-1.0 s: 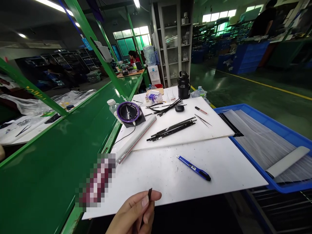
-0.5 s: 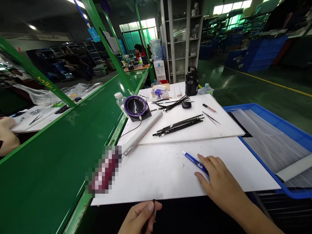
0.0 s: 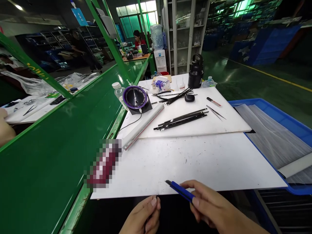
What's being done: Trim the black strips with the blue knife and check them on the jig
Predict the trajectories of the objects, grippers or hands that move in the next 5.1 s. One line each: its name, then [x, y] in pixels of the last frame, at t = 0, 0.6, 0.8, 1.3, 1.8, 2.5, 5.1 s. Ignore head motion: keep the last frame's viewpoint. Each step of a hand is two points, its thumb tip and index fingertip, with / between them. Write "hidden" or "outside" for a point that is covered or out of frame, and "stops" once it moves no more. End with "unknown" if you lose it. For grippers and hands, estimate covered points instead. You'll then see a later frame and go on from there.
blue utility knife: [184, 193] [194, 200] [192, 201] [190, 204] [190, 205] [191, 203] [205, 167]
thin black strip: hidden [172, 195] [173, 194] [173, 193] [173, 194] [173, 194] [198, 154]
long white jig with red stripe: [143, 126] [143, 126] [143, 126] [143, 126] [143, 126] [143, 126] [144, 149]
right hand: [194, 194]/[184, 195] [205, 206]/[198, 208] [202, 207]/[196, 208] [201, 211]/[194, 203] [200, 213]/[195, 213] [200, 211]/[196, 213] [252, 135]/[250, 132]

